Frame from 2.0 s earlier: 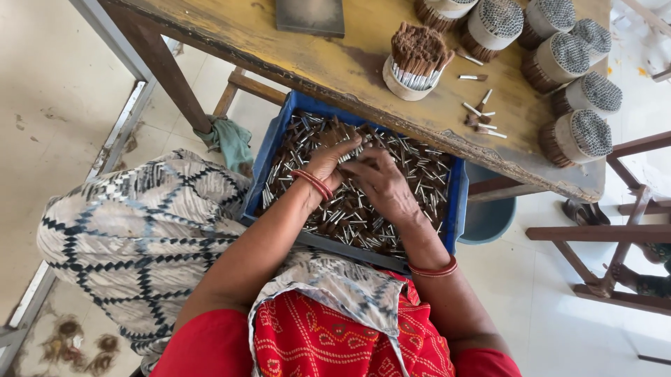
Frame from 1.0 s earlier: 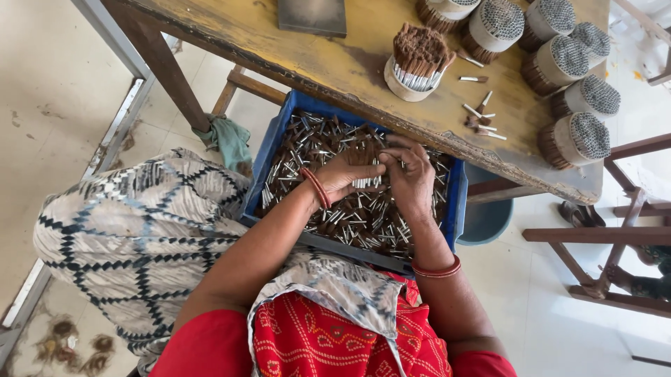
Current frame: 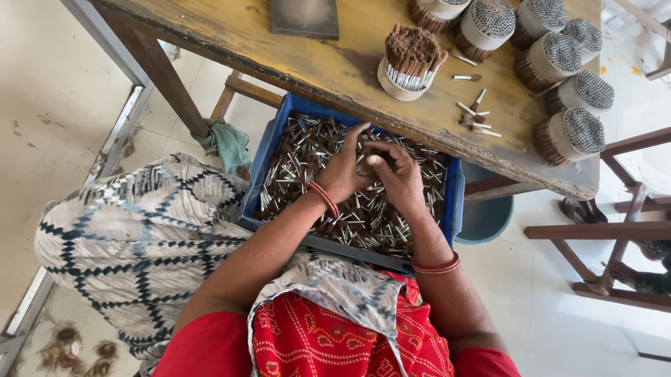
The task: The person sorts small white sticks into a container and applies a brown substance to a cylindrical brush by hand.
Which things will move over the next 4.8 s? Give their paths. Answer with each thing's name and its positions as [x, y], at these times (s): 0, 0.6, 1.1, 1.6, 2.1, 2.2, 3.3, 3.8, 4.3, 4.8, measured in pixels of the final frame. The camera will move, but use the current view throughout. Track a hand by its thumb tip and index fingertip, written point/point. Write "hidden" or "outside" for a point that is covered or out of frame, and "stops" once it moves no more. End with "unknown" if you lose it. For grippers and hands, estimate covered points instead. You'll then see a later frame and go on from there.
large bunch of brown-bristled white sticks: [367, 162] [365, 164] [363, 168] [359, 158] [355, 149] [350, 147] [357, 152] [356, 160] [359, 170] [368, 164]
left hand: [379, 176]/[364, 124] [373, 176]/[357, 123] [373, 179]/[368, 162] [371, 158]/[369, 146] [372, 170]/[368, 144] [364, 158]/[358, 146] [359, 159]/[357, 147] [367, 160]/[366, 143] [368, 182]/[373, 157] [376, 182]/[371, 132]
right hand: [370, 158]/[369, 146] [371, 164]/[371, 154] [367, 167]/[365, 152] [385, 158]/[387, 149] [369, 161]/[371, 152] [367, 167]/[370, 157] [356, 177]/[357, 166] [344, 192]/[361, 136] [351, 193]/[352, 144] [378, 154]/[377, 147]

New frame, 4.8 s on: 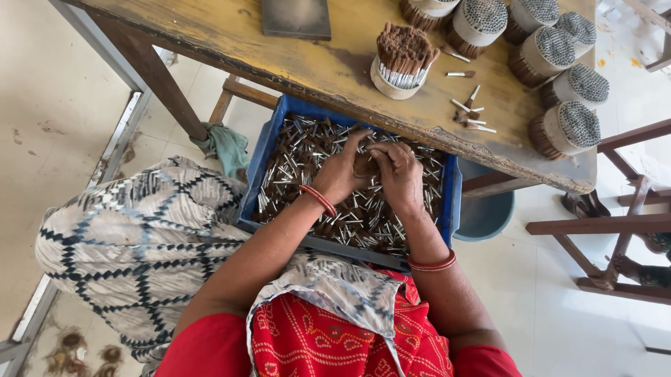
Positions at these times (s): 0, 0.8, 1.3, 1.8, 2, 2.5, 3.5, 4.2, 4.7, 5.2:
white cylindrical holder packed with brown brush tips: [402, 63] [402, 63] [402, 63] [402, 63] [402, 63] [410, 71] [398, 55] [417, 53] [415, 57] [436, 41]
large bunch of brown-bristled white sticks: [365, 163] [364, 161] [391, 123] [398, 71] [371, 28] [385, 32] [389, 49] [386, 40] [365, 25] [375, 51]
left hand: [373, 181]/[368, 131] [379, 180]/[388, 161] [396, 142]/[397, 83] [392, 92]/[399, 69] [388, 28]/[382, 34] [399, 38]/[398, 28] [409, 82]/[402, 6] [399, 45]/[397, 39] [386, 32]/[383, 20] [387, 54]/[380, 12]
right hand: [374, 153]/[373, 146] [351, 190]/[360, 129] [387, 146]/[391, 107] [416, 73]/[419, 53] [421, 66]/[425, 45] [410, 75]/[419, 57] [384, 72]/[395, 38] [418, 65]/[419, 55] [414, 70]/[415, 53] [371, 59]/[371, 38]

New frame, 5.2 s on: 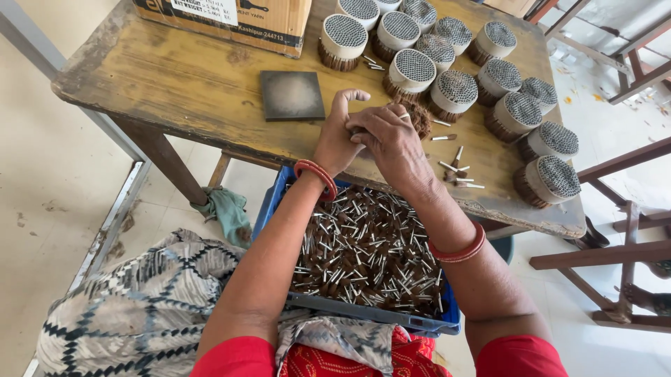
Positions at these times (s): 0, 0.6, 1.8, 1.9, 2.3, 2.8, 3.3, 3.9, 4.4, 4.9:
white cylindrical holder packed with brown brush tips: [413, 121] [402, 125] [395, 117] [397, 117] [389, 121] stops
small cluster of brown-bristled white sticks: [456, 173] [456, 173] [456, 173] [455, 167] [463, 167] [373, 216] [372, 214] [369, 221] [365, 216] [356, 211]
left hand: [370, 128]/[359, 94] [407, 165]/[391, 85] [409, 153]/[388, 82] [410, 153]/[389, 82] [389, 160]/[383, 148] [379, 229]/[375, 207] [362, 217]/[368, 221] [359, 225]/[355, 225] [365, 226]/[370, 231] [358, 214]/[367, 215]
right hand: [355, 139]/[354, 122] [405, 139]/[402, 133] [459, 187]/[445, 155] [459, 180]/[444, 157] [447, 171]/[452, 158] [374, 215]/[372, 211] [387, 205]/[383, 201] [377, 223]/[375, 211] [378, 218]/[371, 199] [370, 218]/[376, 212]

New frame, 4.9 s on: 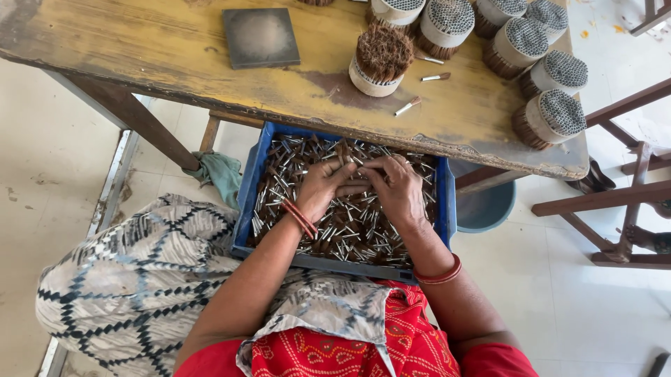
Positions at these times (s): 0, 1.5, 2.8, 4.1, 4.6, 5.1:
white cylindrical holder packed with brown brush tips: [381, 61] [395, 63] [383, 65] stops
small cluster of brown-bristled white sticks: [347, 160] [402, 79] hidden hidden hidden hidden
left hand: [352, 167]/[362, 169] [401, 101]/[379, 13] [396, 102]/[366, 15] [394, 101]/[367, 10] [396, 104]/[369, 11] [394, 84]/[363, 8]
right hand: [365, 170]/[370, 164] [403, 92]/[394, 85] [390, 81]/[389, 50] [397, 78]/[400, 68] [402, 73]/[405, 63] [390, 91]/[387, 78]

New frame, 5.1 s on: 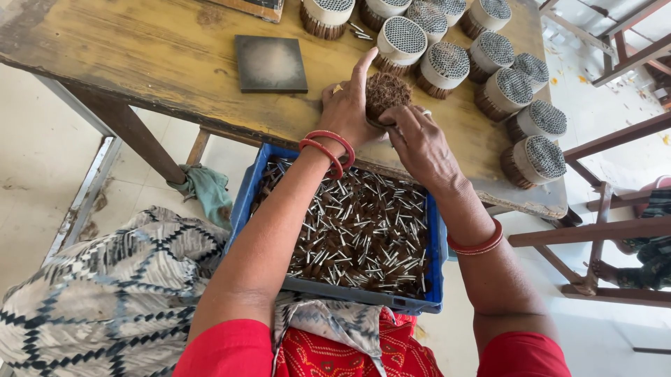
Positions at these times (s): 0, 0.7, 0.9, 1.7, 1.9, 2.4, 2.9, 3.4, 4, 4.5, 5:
white cylindrical holder packed with brown brush tips: [386, 99] [388, 101] [387, 101] [387, 102] [390, 106] [393, 111] [395, 108] [407, 97] [406, 101] [385, 117] [385, 117]
single white stick with brown bristles: [403, 138] [405, 128] [410, 118] hidden hidden hidden hidden hidden hidden hidden hidden
left hand: [392, 120]/[366, 47] [391, 141]/[374, 50] [390, 141]/[375, 49] [397, 136]/[368, 48] [393, 144]/[376, 51] [393, 153]/[378, 54] [392, 149]/[374, 53] [413, 104]/[408, 96] [408, 107]/[398, 99] [292, 215]/[266, 190] [329, 240]/[327, 211]
right hand: [389, 129]/[388, 117] [414, 134]/[416, 124] [408, 123]/[410, 110] [403, 123]/[410, 113] [399, 131]/[405, 122] [385, 124]/[417, 47] [421, 102]/[429, 64] [448, 106]/[443, 89] [443, 109]/[439, 94] [451, 171]/[424, 157] [395, 181]/[382, 170]

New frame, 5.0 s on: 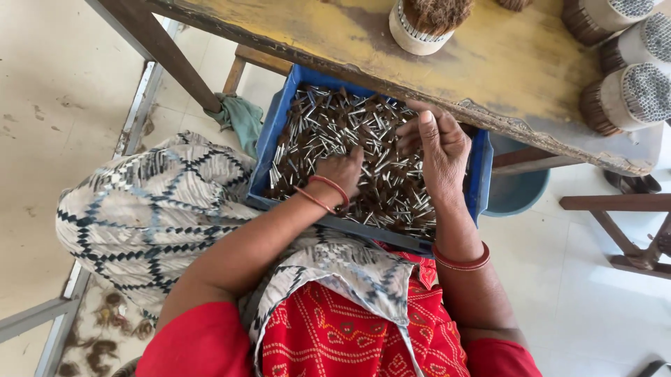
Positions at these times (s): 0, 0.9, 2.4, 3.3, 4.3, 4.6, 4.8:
small handful of brown-bristled white sticks: hidden [372, 147] [366, 151] [361, 141] [357, 137] [364, 150] [362, 152]
left hand: [352, 185]/[352, 155] [378, 168]/[370, 140] [382, 170]/[372, 145] [371, 130]/[377, 134] [372, 128]/[381, 131] [380, 168]/[384, 149] [373, 158]/[372, 134]
right hand: [427, 115]/[413, 103] [376, 159]/[388, 121] [372, 153]/[369, 141] [370, 161]/[369, 150] [356, 169]/[364, 145] [353, 183]/[356, 123] [365, 157]/[365, 137]

